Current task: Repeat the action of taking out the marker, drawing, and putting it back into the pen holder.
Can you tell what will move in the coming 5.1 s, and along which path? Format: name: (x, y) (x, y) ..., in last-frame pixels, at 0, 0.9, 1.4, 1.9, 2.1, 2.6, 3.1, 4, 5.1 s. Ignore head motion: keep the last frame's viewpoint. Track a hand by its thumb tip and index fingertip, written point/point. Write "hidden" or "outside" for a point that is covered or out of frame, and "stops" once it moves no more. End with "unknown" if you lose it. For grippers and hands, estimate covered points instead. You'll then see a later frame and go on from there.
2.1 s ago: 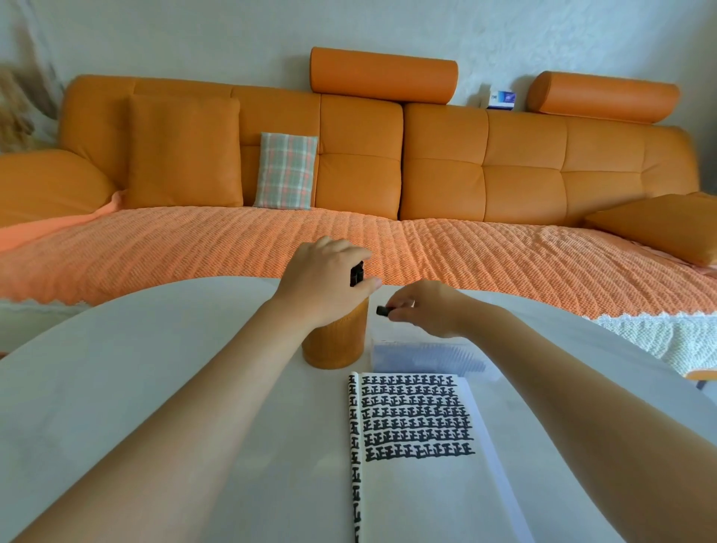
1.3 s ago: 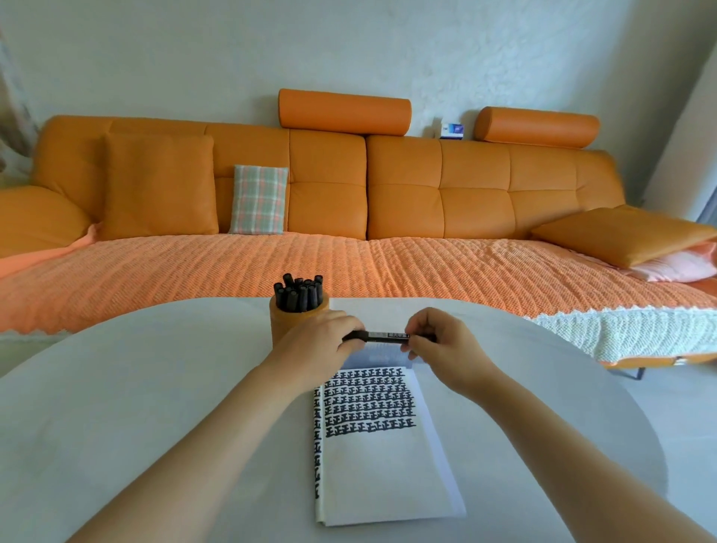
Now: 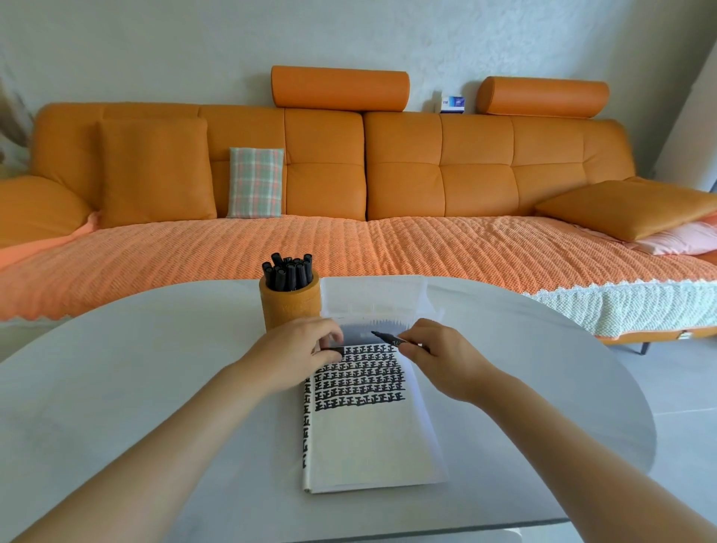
black marker: (401, 343) (451, 363) (451, 378) (449, 384) (451, 382) (452, 382) (453, 383) (405, 354) (371, 356)
black marker cap: (335, 350) (332, 365) (332, 365) (332, 365) (332, 365) (332, 365) (332, 365) (336, 361) (348, 355)
left hand: (344, 352)/(343, 342) (404, 427)/(403, 412) (407, 434)/(408, 412) (408, 435)/(408, 412) (408, 434)/(408, 412) (408, 434)/(409, 413) (408, 434)/(410, 411) (339, 358)/(344, 351) (354, 357)/(358, 351)
right hand: (402, 342)/(395, 351) (423, 357)/(429, 362) (416, 384)/(431, 387) (414, 389)/(433, 392) (416, 388)/(435, 390) (418, 388)/(437, 391) (419, 393)/(435, 393) (403, 345)/(390, 353) (371, 361)/(367, 351)

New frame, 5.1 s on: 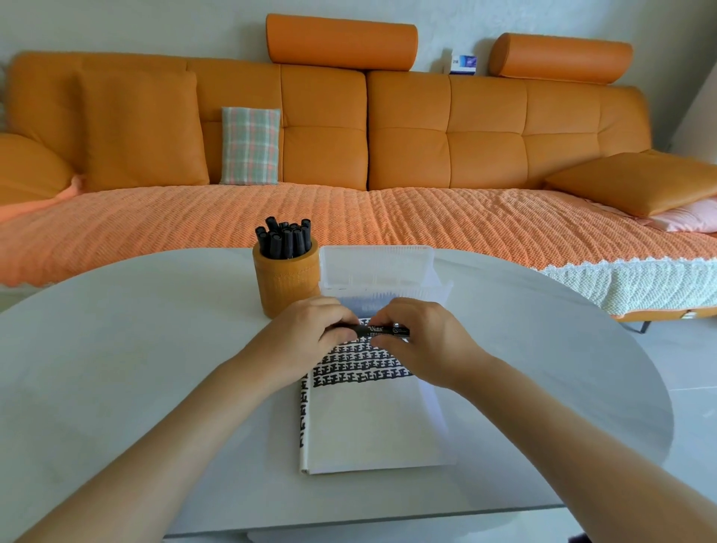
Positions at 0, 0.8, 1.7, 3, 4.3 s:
black marker: (374, 330) (343, 246) (307, 204) hidden hidden
black marker cap: (350, 329) (340, 210) (311, 177) hidden hidden
left hand: (355, 331)/(360, 324) (272, 241)/(263, 207) (287, 232)/(273, 209) (298, 251)/(287, 204) (321, 252)/(295, 203)
right hand: (374, 336)/(370, 325) (342, 236)/(336, 236) (305, 207)/(305, 194) (297, 247)/(289, 209) (348, 281)/(340, 276)

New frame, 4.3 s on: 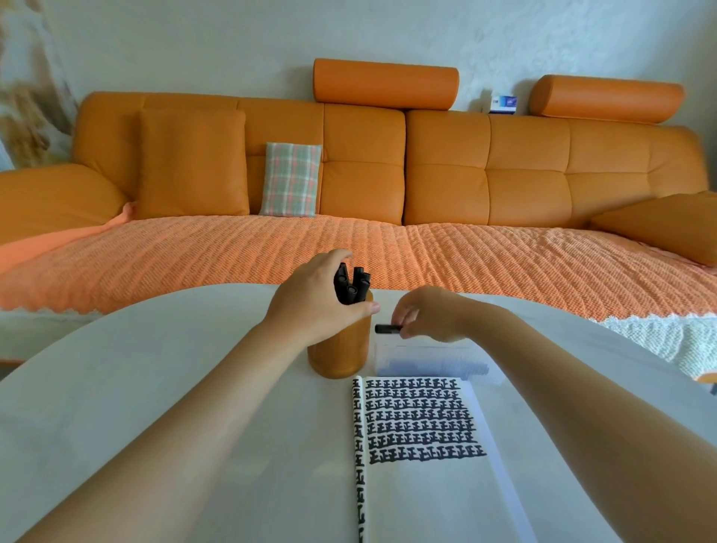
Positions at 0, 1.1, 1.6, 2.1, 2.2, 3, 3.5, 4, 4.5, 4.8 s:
black marker: (403, 329) (390, 397) (390, 412) (441, 389) (447, 384) (440, 433) (435, 455) (430, 466) (436, 467) (436, 466)
black marker cap: (384, 329) (358, 399) (372, 414) (317, 409) (322, 414) (339, 440) stops
left hand: (380, 304)/(352, 249) (370, 411)/(367, 392) (373, 414)/(366, 429) (325, 409)/(333, 399) (332, 416)/(340, 400) (382, 479)/(355, 416) (380, 489)/(356, 412) (383, 490)/(356, 411) stops
right hand: (402, 333)/(392, 327) (409, 403)/(390, 381) (401, 413)/(399, 405) (446, 390)/(441, 405) (453, 388)/(428, 378) (409, 420)/(399, 411) (394, 465)/(408, 467) (391, 475)/(405, 476) stops

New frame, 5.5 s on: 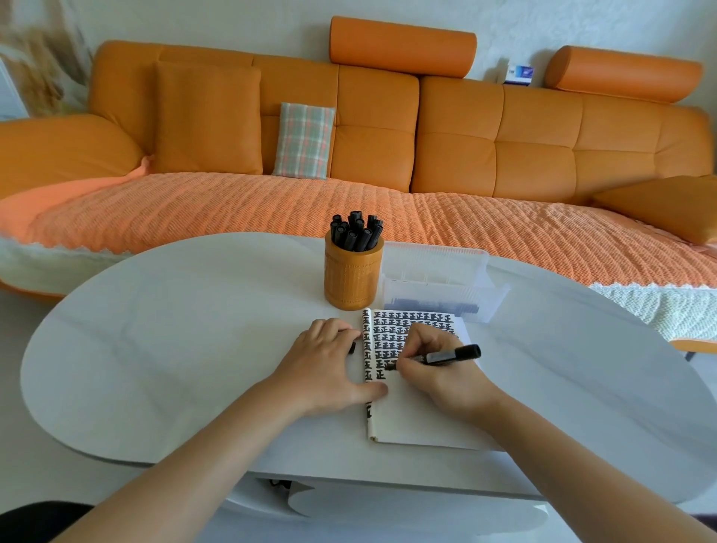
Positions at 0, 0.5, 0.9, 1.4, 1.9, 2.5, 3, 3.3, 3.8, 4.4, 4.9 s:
black marker: (437, 357) (426, 333) (411, 328) (396, 336) (391, 338) (390, 259) (396, 206) (380, 214) hidden hidden hidden
black marker cap: (352, 347) (343, 344) (350, 327) (363, 334) (371, 336) (371, 249) (413, 182) (388, 191) hidden hidden hidden
left hand: (388, 384)/(366, 327) (352, 344)/(354, 319) (349, 331)/(356, 324) (364, 340)/(374, 329) (366, 338)/(377, 329) (360, 258)/(365, 236) (372, 240)/(347, 201) (366, 227)/(354, 192) (369, 216)/(365, 189) (391, 223)/(383, 217) (393, 220)/(384, 196)
right hand: (400, 364)/(409, 367) (430, 322)/(402, 301) (410, 334)/(404, 319) (402, 339)/(391, 327) (387, 339)/(383, 340) (391, 258)/(379, 261) (398, 204)/(396, 200) (378, 218)/(385, 184) (391, 216)/(380, 199) (412, 285)/(400, 293) (406, 281)/(403, 289)

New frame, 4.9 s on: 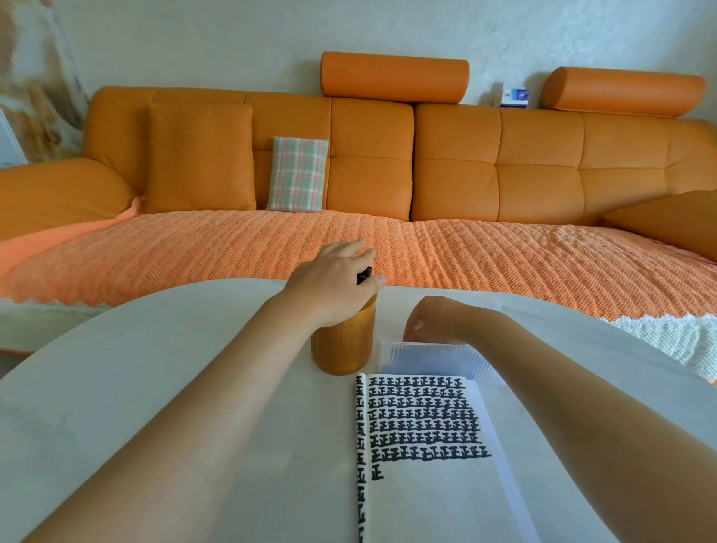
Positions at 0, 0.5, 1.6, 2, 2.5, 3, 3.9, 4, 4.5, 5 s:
black marker: hidden (426, 334) (433, 348) (419, 375) (402, 395) (428, 408) (451, 445) (437, 453) (451, 463) (443, 470)
black marker cap: hidden (400, 327) (406, 345) (396, 371) (380, 393) (326, 405) (326, 426) stops
left hand: (386, 270)/(375, 241) (383, 272)/(373, 252) (422, 349)/(423, 339) (401, 372)/(396, 368) (377, 399)/(378, 386) (332, 408)/(341, 393) (378, 533)/(387, 500) stops
right hand: (406, 336)/(403, 343) (400, 335)/(399, 326) (448, 357)/(433, 342) (428, 373)/(429, 382) (406, 395)/(418, 419) (434, 408)/(440, 424) (421, 432)/(412, 422) (407, 449)/(404, 431) (402, 467)/(421, 469) (402, 474)/(420, 476)

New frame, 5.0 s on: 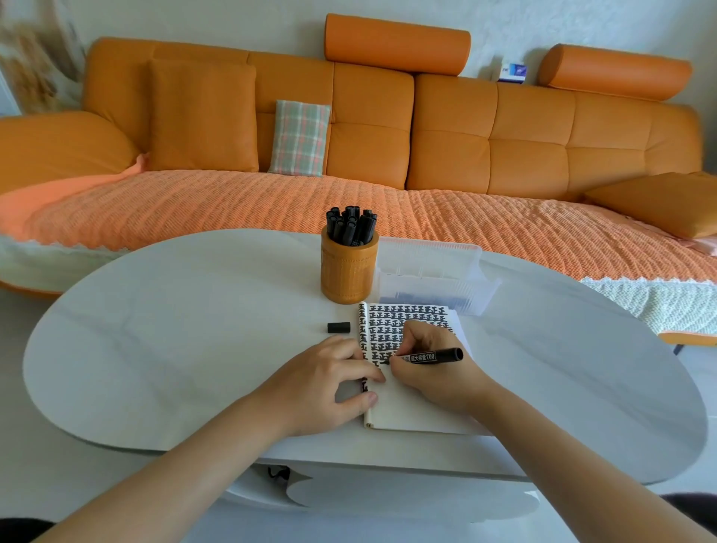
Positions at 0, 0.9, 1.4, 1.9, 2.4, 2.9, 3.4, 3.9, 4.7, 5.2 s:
black marker: (426, 357) (427, 360) (432, 340) (422, 323) (407, 319) (392, 327) (393, 324) (393, 252) (364, 213) hidden
black marker cap: (338, 327) (338, 327) (338, 327) (339, 326) (355, 314) (365, 323) (375, 321) (375, 238) (373, 194) hidden
left hand: (377, 394)/(385, 377) (376, 393)/(386, 376) (374, 391)/(388, 370) (347, 325)/(347, 304) (358, 319)/(364, 310) (371, 322)/(377, 316) (376, 320)/(371, 321) (349, 231)/(351, 210) (354, 233)/(345, 191) (363, 198)/(363, 172)
right hand: (395, 361)/(409, 361) (391, 365)/(404, 367) (396, 342)/(403, 341) (419, 304)/(396, 303) (406, 321)/(398, 311) (393, 336)/(387, 319) (387, 325)/(390, 334) (397, 254)/(386, 250) (360, 211)/(364, 213) (364, 221)/(351, 190)

